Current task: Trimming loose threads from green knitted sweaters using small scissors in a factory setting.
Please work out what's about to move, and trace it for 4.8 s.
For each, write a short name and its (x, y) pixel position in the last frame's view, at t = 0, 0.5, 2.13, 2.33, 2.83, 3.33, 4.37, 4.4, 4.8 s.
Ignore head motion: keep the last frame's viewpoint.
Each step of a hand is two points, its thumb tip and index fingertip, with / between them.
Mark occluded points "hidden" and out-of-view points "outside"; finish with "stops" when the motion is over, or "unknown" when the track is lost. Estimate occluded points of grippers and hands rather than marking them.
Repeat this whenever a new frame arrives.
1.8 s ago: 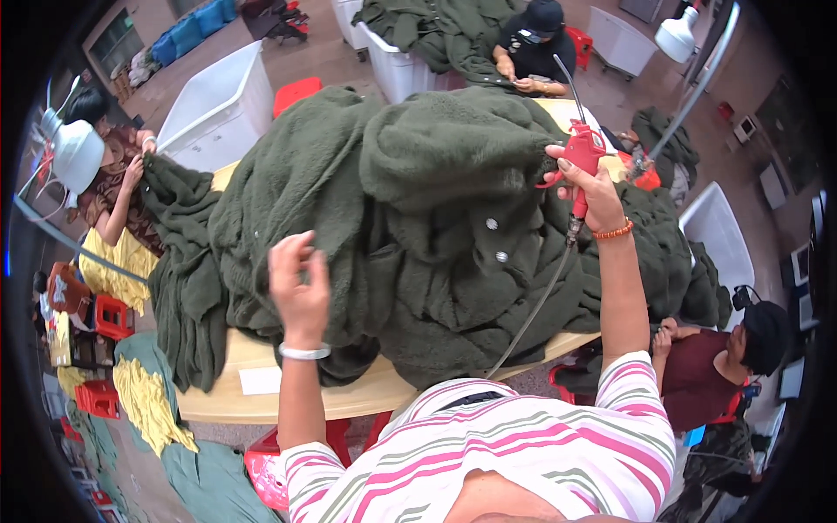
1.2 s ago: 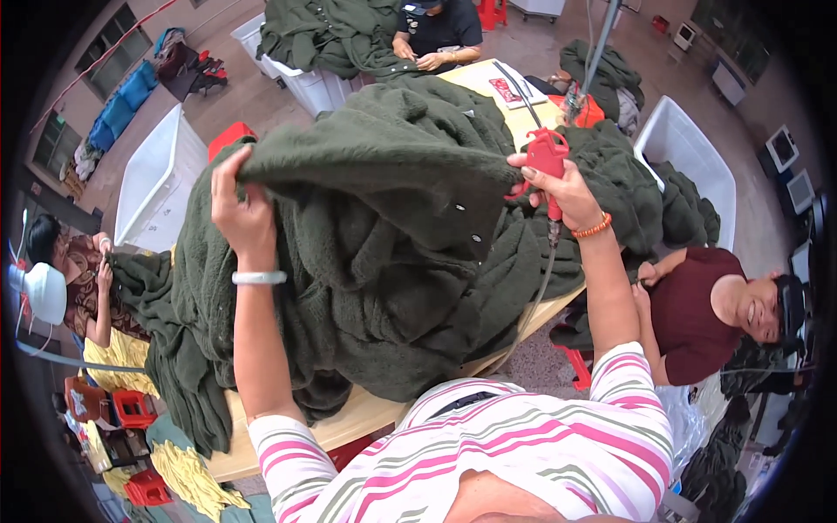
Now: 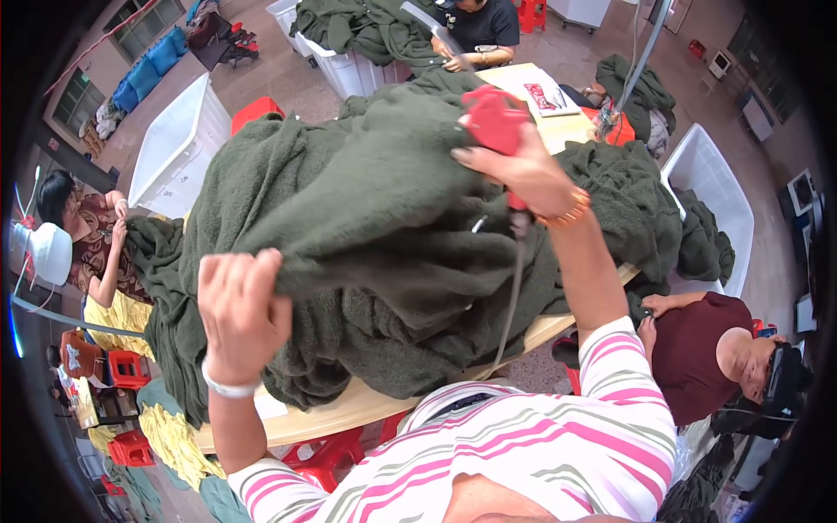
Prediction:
red air blow gun with hose: (494, 122) (478, 167) (561, 219) (556, 250) (484, 332) (494, 322) (519, 276) (519, 274) (510, 280)
green knitted sweater: (399, 216) (405, 251) (447, 241) (443, 238) (446, 243) (458, 228) (452, 214) stops
left hand: (279, 293)/(285, 261) (477, 389)/(490, 379) (429, 276)/(411, 257) (419, 276)/(417, 267) (408, 271)/(410, 265) (425, 246)/(417, 238) (431, 206)/(430, 208) (432, 207)/(432, 210) (428, 213)/(426, 221)
right hand: (466, 162)/(467, 133) (453, 206)/(466, 156) (549, 226)/(553, 212) (545, 256)/(549, 237) (481, 347)/(485, 327) (487, 334)/(492, 312) (513, 290)/(516, 274) (514, 287)/(517, 271) (510, 293)/(515, 283)

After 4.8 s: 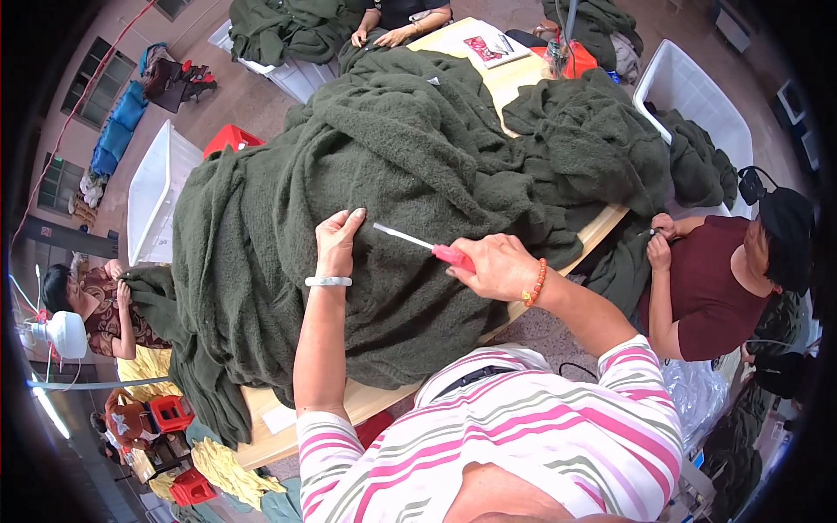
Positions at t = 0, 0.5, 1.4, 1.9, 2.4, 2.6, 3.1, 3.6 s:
red air blow gun with hose: (454, 258) (464, 254) (465, 248) (490, 308) (480, 326) (471, 320) (471, 301) (472, 297)
green knitted sweater: (390, 203) (391, 209) (398, 221) (402, 235) (399, 240) (397, 238) (396, 233) (402, 247)
left hand: (361, 209)/(362, 217) (365, 229)/(372, 231) (360, 305)/(362, 302) (405, 328)/(384, 309) (378, 333)/(368, 328) (363, 312)/(336, 302) (375, 285)/(371, 289) (399, 344)/(350, 343)
right hand: (454, 272)/(462, 259) (461, 267)/(464, 250) (465, 259)/(471, 244) (490, 324)/(488, 305) (481, 339)/(475, 321) (473, 332)/(466, 312) (474, 312)/(474, 293) (473, 311)/(467, 294)

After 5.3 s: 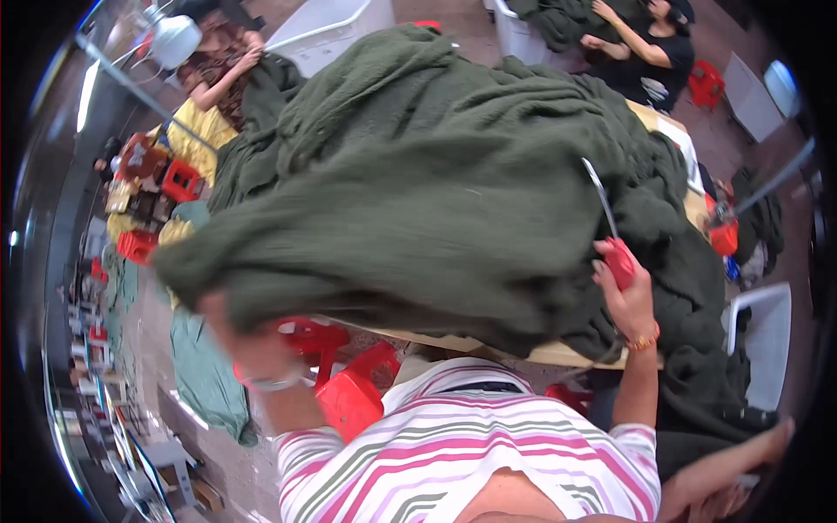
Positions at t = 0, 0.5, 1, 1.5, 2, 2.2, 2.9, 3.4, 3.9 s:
red air blow gun with hose: (619, 261) (567, 245) (494, 217) (455, 222) (424, 225) (406, 218) (376, 216) (382, 228) (379, 235)
green knitted sweater: (405, 235) (168, 319) (189, 280) (215, 201) (225, 191) stops
green knitted sweater: (379, 98) (379, 98) (379, 98) (379, 98) (379, 98) (323, 123) (326, 132) (327, 141) (311, 143)
left hand: (250, 299)/(221, 276) (93, 324)/(67, 295) (106, 268)/(106, 271) (180, 117)/(169, 124) (333, 158)/(331, 136) (335, 159)/(340, 151) (336, 160)/(342, 153) (332, 185)/(337, 176) (328, 182)/(332, 183)
right hand: (596, 268)/(597, 245) (555, 249)/(554, 232) (478, 225)/(478, 208) (441, 224)/(448, 208) (416, 232)/(422, 212) (399, 225)/(406, 208) (373, 224)/(389, 218) (377, 235)/(388, 225) (371, 248)/(382, 234)

